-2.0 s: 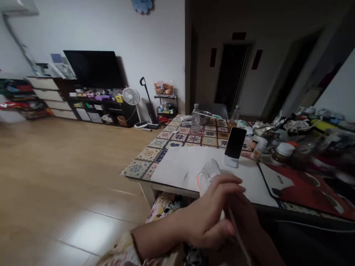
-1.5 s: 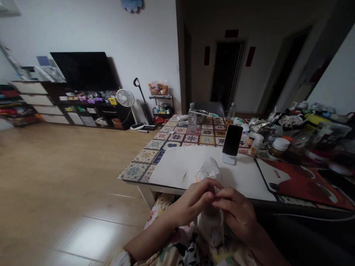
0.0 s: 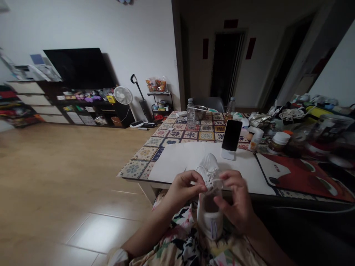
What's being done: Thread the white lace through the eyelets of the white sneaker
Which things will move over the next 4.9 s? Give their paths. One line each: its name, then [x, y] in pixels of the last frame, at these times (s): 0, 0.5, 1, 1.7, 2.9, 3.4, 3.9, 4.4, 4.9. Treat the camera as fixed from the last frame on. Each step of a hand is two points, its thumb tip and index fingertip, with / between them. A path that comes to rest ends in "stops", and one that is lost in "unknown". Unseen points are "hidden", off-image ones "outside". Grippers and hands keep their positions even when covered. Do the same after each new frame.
left hand: [210, 189]/[202, 190] [194, 176]/[187, 174] [183, 191]/[188, 189] [198, 187]/[194, 192] [214, 186]/[208, 187] [213, 186]/[209, 185] [212, 186]/[209, 186] [210, 178]/[206, 173] [210, 197]/[207, 190]
right hand: [215, 197]/[222, 185] [231, 186]/[234, 199] [235, 197]/[232, 194] [231, 187]/[231, 195] [214, 182]/[214, 180] [211, 185]/[213, 189] [212, 187]/[206, 186] [209, 204]/[210, 208] [212, 189]/[213, 194]

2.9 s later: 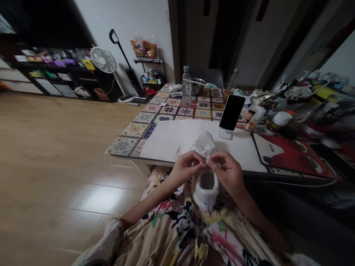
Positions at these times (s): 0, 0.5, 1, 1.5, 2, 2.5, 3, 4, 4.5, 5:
white shoelace: [207, 158] [208, 162] [204, 162] [203, 164] [204, 167] [204, 177] [206, 179] [203, 176] [210, 173] [205, 177]
left hand: [209, 166]/[202, 166] [208, 166]/[204, 165] [207, 166]/[203, 165] [205, 158]/[201, 153] [204, 176]/[201, 169] [207, 176]/[204, 174] [208, 181]/[206, 184] [206, 181]/[204, 178] [209, 183]/[206, 183] [209, 178]/[204, 178]
right hand: [209, 162]/[209, 160] [206, 165]/[208, 168] [207, 167]/[201, 165] [203, 184]/[204, 187] [207, 168]/[207, 173] [212, 172]/[207, 170] [207, 176]/[207, 178] [209, 185]/[203, 182] [213, 175]/[213, 181] [208, 178]/[206, 179]

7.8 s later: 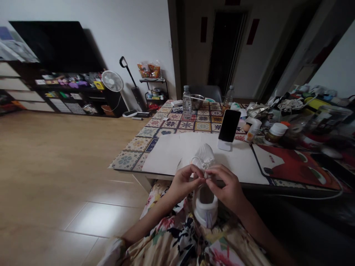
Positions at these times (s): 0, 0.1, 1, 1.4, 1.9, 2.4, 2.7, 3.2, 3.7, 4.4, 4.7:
white shoelace: [206, 174] [206, 174] [203, 177] [206, 174] [207, 187] [205, 184] [204, 184] [207, 184] [210, 190] [206, 188] [206, 187]
left hand: [206, 180]/[201, 181] [206, 179]/[204, 179] [205, 173]/[201, 172] [204, 168]/[198, 163] [204, 186]/[203, 181] [205, 191]/[205, 192] [188, 191]/[187, 196] [200, 199]/[204, 184] [210, 198]/[206, 200] [209, 192]/[208, 193] [202, 182]/[200, 186]
right hand: [207, 179]/[205, 175] [208, 178]/[206, 178] [206, 189]/[207, 190] [207, 197]/[208, 195] [223, 221]/[225, 226] [210, 187]/[204, 185] [220, 190]/[219, 195] [220, 193]/[217, 193] [217, 190]/[214, 197] [208, 193]/[206, 194] [213, 197]/[207, 198]

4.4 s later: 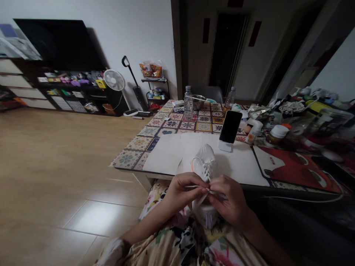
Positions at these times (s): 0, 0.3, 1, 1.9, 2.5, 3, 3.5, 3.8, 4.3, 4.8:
white shoelace: [207, 188] [207, 187] [206, 179] [207, 177] [208, 178] [207, 174] [207, 178] [205, 178] [206, 176] [212, 189]
left hand: [210, 192]/[208, 193] [203, 182]/[200, 186] [193, 179]/[190, 183] [205, 182]/[204, 185] [209, 182]/[203, 181] [207, 180]/[206, 179] [209, 179]/[206, 180] [206, 175]/[204, 176] [204, 171]/[203, 166] [205, 189]/[205, 183]
right hand: [208, 193]/[207, 194] [214, 197]/[208, 198] [217, 179]/[222, 188] [218, 181]/[216, 185] [208, 183]/[207, 184] [210, 180]/[205, 177] [208, 181]/[205, 180] [208, 184]/[205, 187] [205, 194]/[206, 190] [253, 261]/[246, 253]

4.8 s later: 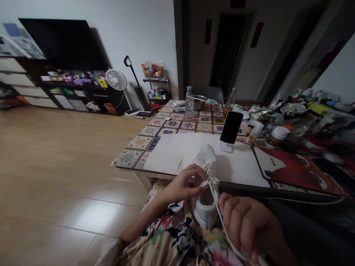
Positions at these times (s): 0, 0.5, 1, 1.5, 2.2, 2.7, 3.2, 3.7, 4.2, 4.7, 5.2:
white shoelace: [212, 189] [210, 190] [209, 185] [206, 192] [210, 187] [207, 186] [209, 189] [208, 177] stops
left hand: [205, 190]/[206, 184] [208, 192]/[204, 192] [184, 187]/[180, 194] [206, 202]/[208, 185] [208, 191]/[203, 178] [208, 196]/[194, 160] [211, 192]/[208, 191] [175, 157]/[173, 159] [197, 177]/[189, 186] [195, 179]/[195, 184] [209, 186]/[206, 176]
right hand: [253, 261]/[246, 253] [210, 188]/[208, 190] [231, 185]/[228, 192] [213, 190]/[208, 190] [212, 191]/[206, 193] [212, 190]/[209, 193] [211, 196]/[205, 195] [255, 168]/[249, 178] [215, 182]/[220, 186] [230, 182]/[227, 186] [208, 180]/[207, 182]

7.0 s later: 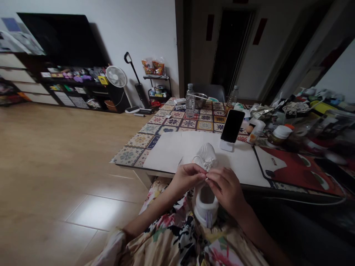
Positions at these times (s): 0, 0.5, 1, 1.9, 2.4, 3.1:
white shoelace: [207, 174] [206, 176] [209, 183] [203, 183] [209, 171] [218, 185]
left hand: [210, 178]/[205, 177] [207, 167]/[203, 163] [206, 185]/[204, 182] [193, 187]/[194, 194] [196, 198]/[192, 209] [225, 187]/[224, 180]
right hand: [209, 179]/[204, 179] [207, 194]/[209, 197] [209, 179]/[210, 183] [218, 192]/[216, 196] [258, 179]/[252, 187] [227, 179]/[223, 179]

